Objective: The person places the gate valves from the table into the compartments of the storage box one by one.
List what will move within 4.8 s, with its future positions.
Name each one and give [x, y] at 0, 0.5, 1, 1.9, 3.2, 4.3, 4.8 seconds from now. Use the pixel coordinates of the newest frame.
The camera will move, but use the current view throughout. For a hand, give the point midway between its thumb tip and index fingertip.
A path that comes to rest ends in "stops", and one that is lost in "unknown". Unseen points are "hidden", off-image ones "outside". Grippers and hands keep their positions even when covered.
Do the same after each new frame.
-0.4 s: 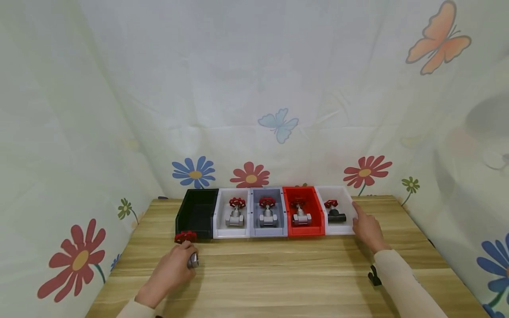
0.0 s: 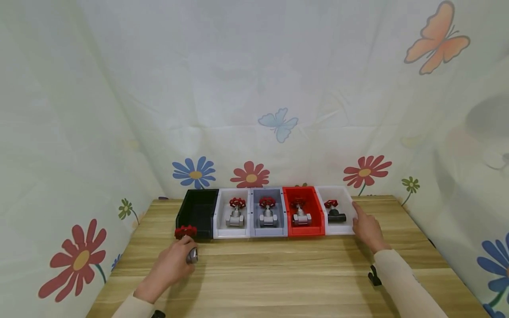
silver gate valve with red handwheel: [189, 246] [188, 231] [193, 220] [194, 212] [200, 210] [203, 210] [203, 212]
left hand: [192, 254] [190, 241] [195, 231] [194, 220] [198, 216] stops

